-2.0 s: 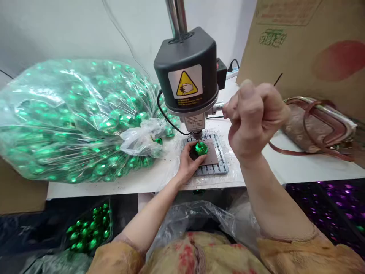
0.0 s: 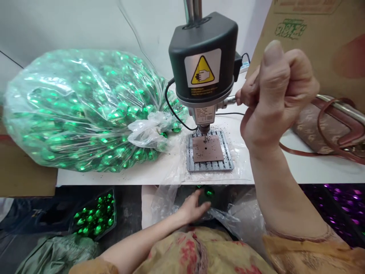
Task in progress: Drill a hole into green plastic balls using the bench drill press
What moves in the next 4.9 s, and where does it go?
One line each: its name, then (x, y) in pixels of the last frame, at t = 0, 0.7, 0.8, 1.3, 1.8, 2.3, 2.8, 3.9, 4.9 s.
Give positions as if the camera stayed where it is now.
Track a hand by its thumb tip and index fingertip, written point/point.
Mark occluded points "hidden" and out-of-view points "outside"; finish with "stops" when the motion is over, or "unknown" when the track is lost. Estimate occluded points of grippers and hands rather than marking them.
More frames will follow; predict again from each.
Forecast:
shiny green plastic ball: (177, 127) (176, 133) (176, 134) (193, 140) (206, 140) (209, 143) (207, 142) (201, 157) hidden
right hand: (276, 49)/(260, 90) (276, 52)/(258, 92) (276, 52)/(259, 92) (275, 51)/(262, 93) (273, 54)/(258, 93) (272, 63)/(263, 103) (262, 96)/(262, 125) (272, 37)/(262, 88) (275, 48)/(259, 91)

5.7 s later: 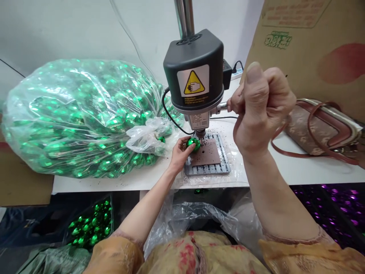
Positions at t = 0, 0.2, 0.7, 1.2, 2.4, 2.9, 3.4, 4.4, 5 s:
shiny green plastic ball: (193, 145) (197, 145) (200, 144) (204, 147) (204, 147) (203, 148) (204, 193) hidden hidden
left hand: (195, 143)/(190, 138) (199, 145)/(193, 139) (201, 146)/(196, 139) (209, 153)/(201, 142) (209, 153)/(201, 143) (209, 153)/(201, 142) (205, 200)/(205, 194) unknown
right hand: (255, 70)/(249, 102) (255, 71)/(250, 103) (256, 71)/(250, 103) (255, 72)/(250, 103) (244, 119)/(248, 139) (245, 110)/(249, 136) (252, 65)/(254, 100) (255, 70)/(246, 101) (255, 69)/(247, 102)

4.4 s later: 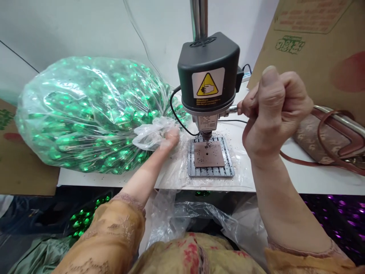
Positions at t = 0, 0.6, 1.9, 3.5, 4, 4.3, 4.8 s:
shiny green plastic ball: hidden (196, 146) (209, 150) (205, 203) hidden hidden hidden
right hand: (272, 75)/(259, 105) (272, 74)/(260, 106) (260, 106)/(264, 134) (271, 76)/(261, 109) (272, 77)/(260, 108) stops

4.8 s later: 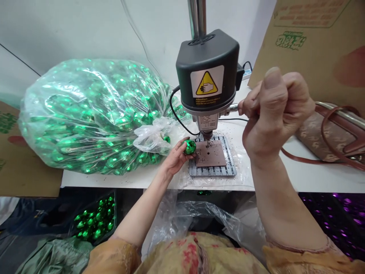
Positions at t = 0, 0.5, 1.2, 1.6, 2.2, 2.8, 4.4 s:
drill press feed lever: (238, 107) (242, 107) (242, 108) (243, 109) (239, 113) (238, 116) (240, 108)
shiny green plastic ball: (189, 147) (198, 145) (208, 149) (210, 150) (209, 149) (210, 150) hidden
left hand: (187, 141)/(189, 137) (200, 144)/(194, 138) (213, 155)/(207, 142) (215, 154)/(207, 143) (215, 154)/(207, 143) (215, 154)/(208, 143) (179, 136)/(176, 135)
right hand: (274, 75)/(262, 105) (272, 76)/(259, 108) (275, 78)/(259, 108) (270, 83)/(260, 112) (260, 111)/(259, 134) (248, 129)/(256, 147) (276, 67)/(259, 102)

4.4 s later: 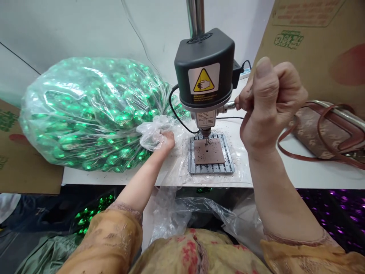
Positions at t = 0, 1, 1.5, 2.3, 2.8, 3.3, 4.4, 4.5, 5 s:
shiny green plastic ball: hidden (195, 143) (198, 141) (206, 143) (208, 145) (209, 146) (208, 146) (208, 145) (203, 188)
left hand: (178, 135)/(176, 133) (188, 136)/(192, 136) (197, 140)/(193, 133) (206, 147)/(201, 136) (212, 153)/(206, 141) (213, 153)/(206, 141) (213, 152)/(206, 142) (213, 152)/(206, 141) (207, 201)/(206, 193)
right hand: (268, 64)/(253, 98) (268, 67)/(257, 100) (270, 68)/(255, 101) (270, 72)/(252, 102) (270, 75)/(254, 101) (262, 89)/(257, 120) (248, 115)/(257, 137) (260, 90)/(262, 124) (262, 56)/(259, 94)

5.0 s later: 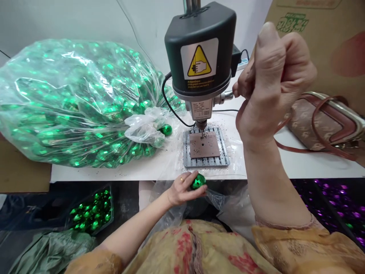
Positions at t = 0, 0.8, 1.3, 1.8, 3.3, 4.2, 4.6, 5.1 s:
drill press feed lever: (234, 94) (232, 92) (234, 91) (236, 90) (233, 97) (231, 103) (232, 88) (231, 90)
shiny green plastic ball: (167, 130) (167, 130) (181, 136) (197, 139) (204, 140) (203, 140) (200, 143) (201, 190)
left hand: (203, 194)/(201, 187) (176, 145)/(182, 142) (180, 130)/(181, 127) (199, 140)/(194, 131) (209, 147)/(201, 134) (209, 147)/(202, 134) (206, 148)/(198, 137) (201, 201)/(211, 198)
right hand: (269, 29)/(260, 80) (274, 33)/(259, 77) (273, 35)/(257, 81) (273, 41)/(259, 84) (261, 90)/(255, 118) (247, 119)/(250, 134) (271, 5)/(255, 67) (271, 22)/(257, 66)

